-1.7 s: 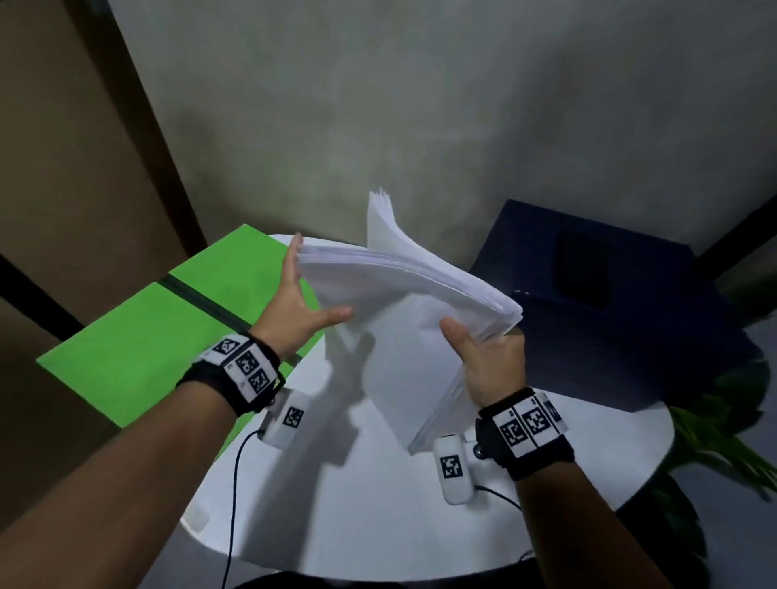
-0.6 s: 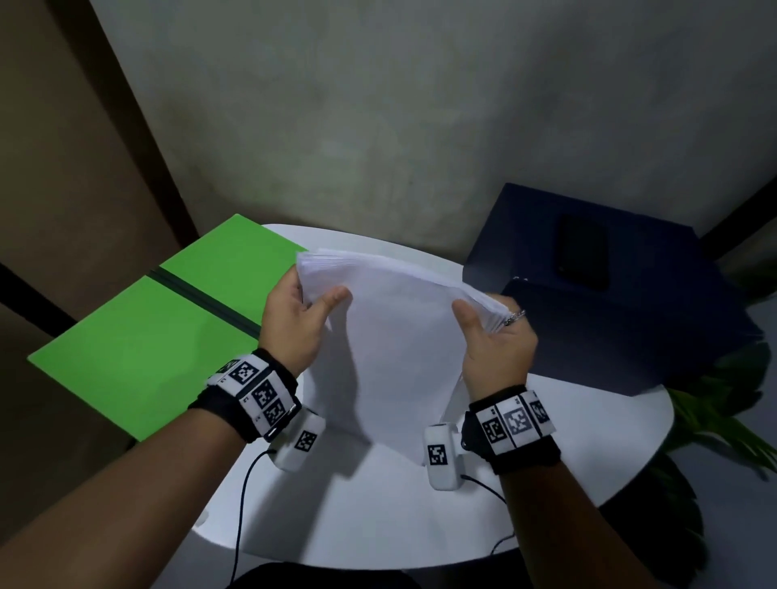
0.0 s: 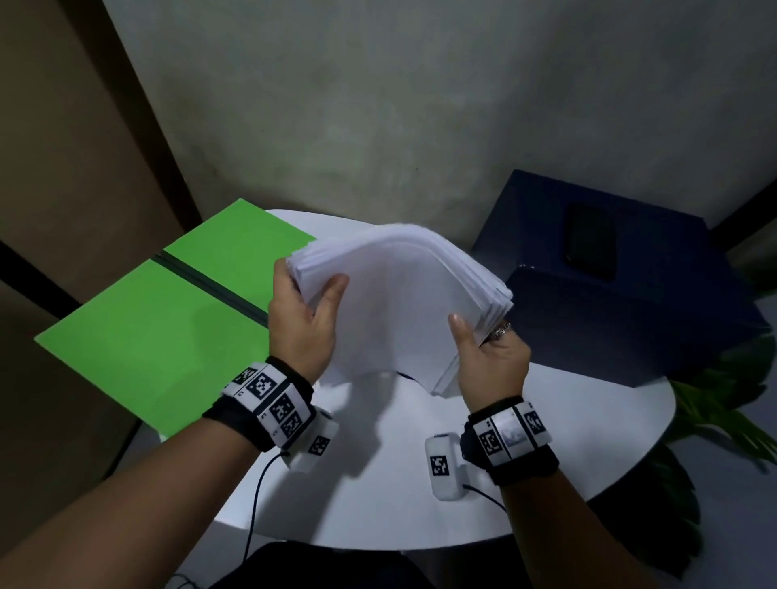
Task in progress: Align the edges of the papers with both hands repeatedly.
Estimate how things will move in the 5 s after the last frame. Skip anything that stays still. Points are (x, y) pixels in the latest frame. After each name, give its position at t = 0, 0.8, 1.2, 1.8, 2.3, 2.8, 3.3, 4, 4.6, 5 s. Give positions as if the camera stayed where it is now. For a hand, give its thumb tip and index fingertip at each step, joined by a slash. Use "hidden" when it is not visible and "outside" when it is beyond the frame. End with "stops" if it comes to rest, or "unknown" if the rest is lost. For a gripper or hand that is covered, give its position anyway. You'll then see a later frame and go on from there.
stack of white papers: (395, 304) (411, 317) (409, 316) (399, 313) (411, 312) (401, 346) (402, 335) (399, 338) (400, 337) (406, 333)
left hand: (341, 280)/(316, 262) (376, 296)/(344, 251) (373, 291)/(353, 261) (403, 269)/(390, 257) (321, 296)/(317, 281) (323, 304)/(324, 299) (340, 279)/(341, 268) (335, 310)/(356, 273) (347, 312)/(366, 271) (344, 297)/(349, 282)
right hand: (454, 317)/(458, 322) (446, 304)/(495, 273) (451, 303)/(480, 280) (424, 278)/(440, 256) (483, 321)/(497, 320) (486, 343)/(494, 338) (482, 332)/(485, 319) (475, 339)/(478, 312) (476, 345)/(482, 310) (492, 342)/(498, 327)

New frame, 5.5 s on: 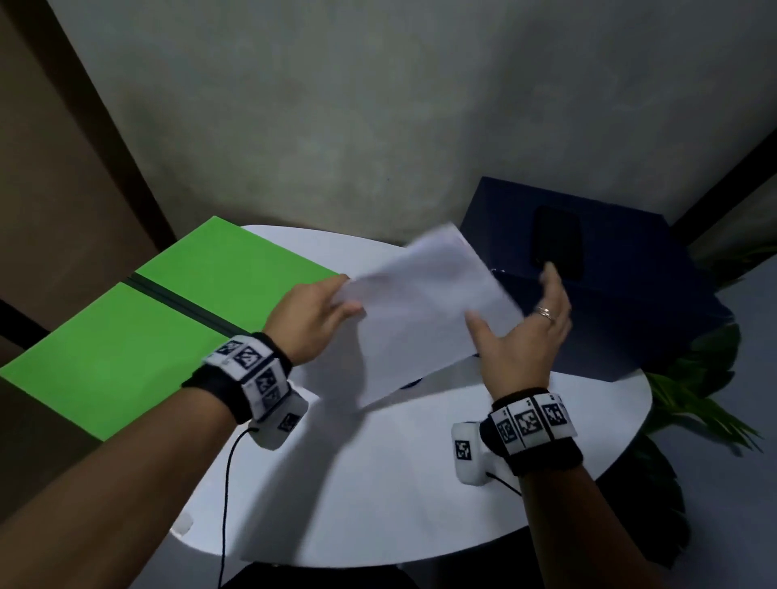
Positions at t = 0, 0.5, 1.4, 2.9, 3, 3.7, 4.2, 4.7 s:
stack of white papers: (401, 318) (389, 341) (396, 328) (373, 369) (375, 367) (373, 364) (371, 366) (367, 280)
left hand: (362, 304)/(355, 294) (353, 327)/(322, 289) (366, 317)/(341, 281) (278, 327)/(279, 326) (275, 321)/(283, 322) (283, 313)/(287, 310) (314, 338)/(293, 316) (324, 253)/(233, 188)
right hand: (472, 315)/(540, 270) (424, 336)/(454, 311) (425, 344)/(452, 315) (472, 355)/(473, 351) (479, 352)/(475, 349) (466, 360)/(467, 355) (445, 369)/(457, 340) (410, 297)/(416, 290)

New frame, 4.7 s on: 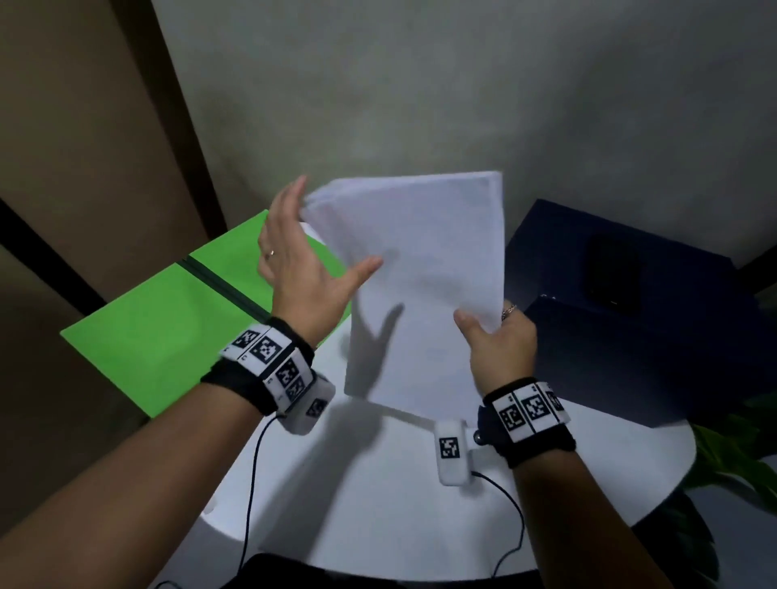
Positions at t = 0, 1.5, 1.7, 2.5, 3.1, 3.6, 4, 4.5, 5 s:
stack of white papers: (419, 291) (407, 370) (404, 376) (402, 371) (407, 383) (460, 304) (436, 347) (451, 343) (437, 354)
left hand: (384, 260)/(305, 189) (323, 358)/(320, 341) (332, 356)/(316, 327) (343, 341)/(340, 317) (400, 362)/(393, 339) (386, 307)/(388, 291) (385, 319)/(371, 283) (398, 268)/(400, 259) (412, 324)/(387, 299)
right hand: (457, 313)/(465, 307) (484, 386)/(500, 376) (486, 384)/(507, 370) (474, 378)/(488, 354) (473, 373)/(476, 375) (497, 335)/(514, 323) (467, 365)/(498, 349) (529, 319)/(548, 309) (479, 358)/(508, 335)

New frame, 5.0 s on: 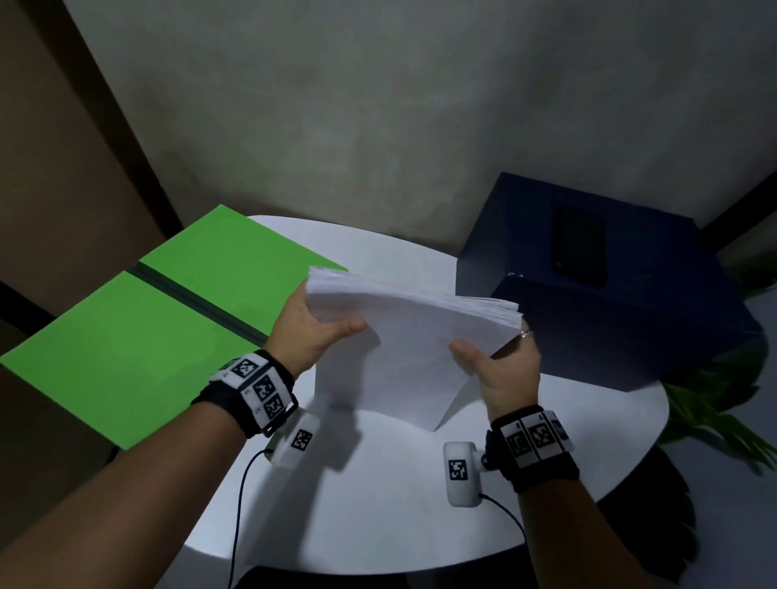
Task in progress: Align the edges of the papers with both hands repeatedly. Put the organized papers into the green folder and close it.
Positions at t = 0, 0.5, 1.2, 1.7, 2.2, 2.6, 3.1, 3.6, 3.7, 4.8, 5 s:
stack of white papers: (404, 346) (405, 343) (383, 326) (381, 348) (383, 411) (365, 393) (333, 400) (341, 348) (345, 343) (357, 398) (353, 398)
green folder with dark spine: (188, 311) (188, 311) (188, 311) (188, 311) (188, 311) (188, 311) (188, 311) (172, 330) (178, 332) (256, 401) (248, 406)
left hand: (373, 319)/(349, 293) (361, 329)/(348, 303) (304, 298)/(304, 276) (309, 368)/(298, 345) (308, 389)/(298, 388) (295, 371)/(293, 356) (260, 335)/(255, 318) (119, 390)/(66, 387) (99, 392)/(64, 370) (170, 345)/(163, 307) (165, 363)/(170, 315)
right hand: (448, 347)/(476, 319) (430, 354)/(452, 338) (467, 345)/(547, 313) (445, 386)/(459, 378) (453, 411)/(459, 401) (440, 404)/(473, 374) (374, 356)/(382, 337) (386, 320)/(384, 319) (389, 316)/(391, 313) (403, 374)/(425, 376) (410, 388)/(422, 382)

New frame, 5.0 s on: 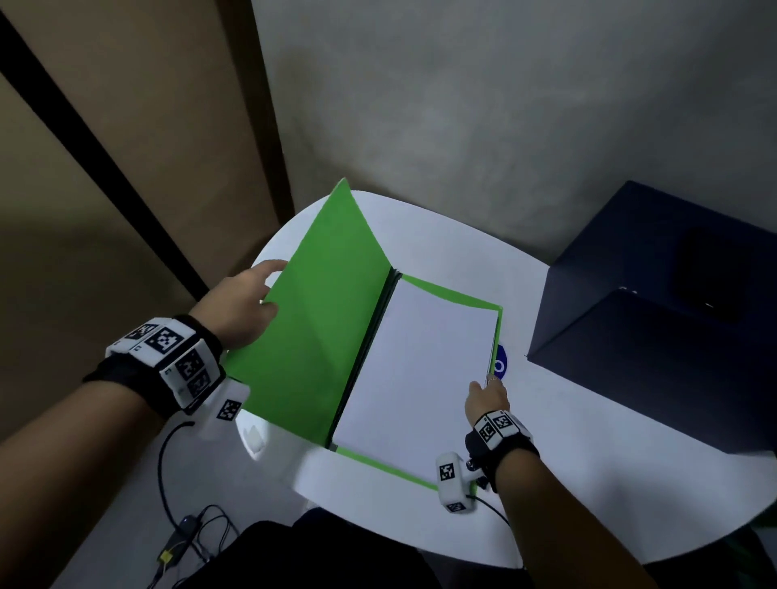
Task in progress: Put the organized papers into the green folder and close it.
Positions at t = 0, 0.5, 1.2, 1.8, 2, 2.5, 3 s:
stack of white papers: (419, 379) (416, 378) (435, 389) hidden hidden hidden hidden
green folder with dark spine: (346, 352) (354, 355) (422, 383) (433, 379) (425, 370) (354, 277) (332, 266)
left hand: (275, 302)/(285, 262) (303, 305)/(326, 268) (403, 342)/(412, 302) (367, 365)/(357, 353) (374, 358)/(360, 363) (314, 270)/(302, 259) (294, 283)/(277, 258)
right hand: (478, 383)/(489, 381) (477, 385)/(479, 380) (487, 389)/(482, 384) (463, 426)/(482, 410) (461, 421)/(477, 401) (368, 335)/(397, 305) (363, 314)/(386, 311)

